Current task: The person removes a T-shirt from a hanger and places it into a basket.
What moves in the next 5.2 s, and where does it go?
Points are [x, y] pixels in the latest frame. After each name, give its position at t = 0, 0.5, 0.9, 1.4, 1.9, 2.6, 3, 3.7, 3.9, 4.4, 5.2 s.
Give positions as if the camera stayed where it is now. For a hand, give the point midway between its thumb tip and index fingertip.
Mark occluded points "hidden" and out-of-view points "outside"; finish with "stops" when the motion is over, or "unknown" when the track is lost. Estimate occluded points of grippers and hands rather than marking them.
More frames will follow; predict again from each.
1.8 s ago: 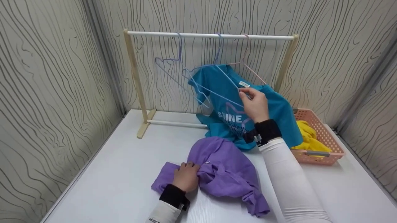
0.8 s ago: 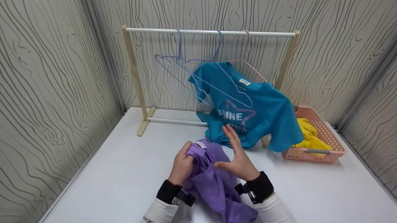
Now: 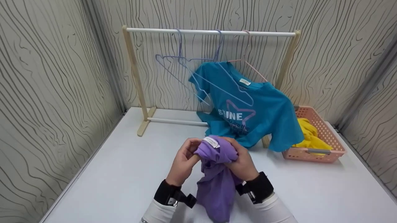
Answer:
purple T-shirt: [217, 170] [255, 147] [284, 137] [353, 92] [316, 120] [311, 132] stops
teal printed T-shirt: [242, 110] [242, 110] [242, 110] [242, 110] [242, 110] [242, 110] [242, 110] [242, 110] [242, 111] [243, 110] [249, 124]
pink wire hanger: [246, 63] [246, 63] [246, 63] [246, 63] [246, 63] [246, 63] [246, 63] [246, 64] [246, 64] [249, 62] [266, 81]
left hand: [207, 152] [195, 144] [197, 154] [196, 160] stops
right hand: [225, 152] [274, 136] [303, 127] [379, 78] [344, 104] [326, 97] [304, 92] [274, 97] [272, 100] [275, 99] [289, 127]

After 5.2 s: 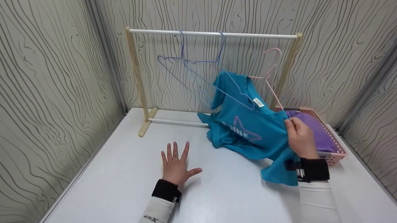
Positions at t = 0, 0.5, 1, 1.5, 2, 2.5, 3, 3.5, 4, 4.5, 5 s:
teal printed T-shirt: [250, 126] [255, 141] [268, 158] [253, 165] [231, 174] [224, 173] [224, 174] [224, 168] [224, 167] [223, 170] [223, 171]
pink wire hanger: [267, 82] [268, 103] [276, 115] [232, 129] [220, 138] [225, 134] [235, 148] [251, 141] [261, 129] [323, 129] [309, 126]
right hand: [290, 129] [298, 149] [317, 166] [291, 170] [279, 165] [259, 147] [239, 151] [260, 146] [283, 139] [328, 142] [322, 141]

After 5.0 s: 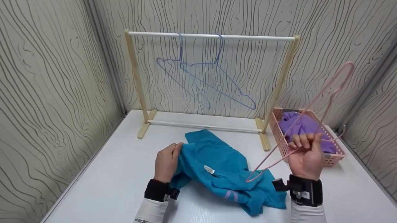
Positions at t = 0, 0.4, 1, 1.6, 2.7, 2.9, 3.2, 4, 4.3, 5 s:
pink wire hanger: [307, 127] [278, 133] [239, 162] [231, 159] [233, 135] [249, 124] [276, 102] [279, 75] [261, 73] [256, 79]
left hand: [184, 155] [182, 141] [206, 153] [201, 166] [192, 148] [193, 149] [194, 154] [195, 158] unknown
right hand: [320, 142] [301, 139] [244, 157] [243, 155] [291, 150] [303, 147] [321, 140] [312, 108] [297, 97] [287, 103]

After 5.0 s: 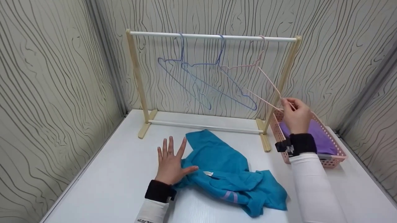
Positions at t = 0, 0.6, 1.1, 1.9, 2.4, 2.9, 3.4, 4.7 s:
teal printed T-shirt: [223, 174] [223, 174] [223, 174] [216, 169] [216, 167] [214, 169] [213, 167] [288, 133]
right hand: [288, 104] [287, 125] [228, 163] [229, 176] [230, 159] [233, 152] unknown

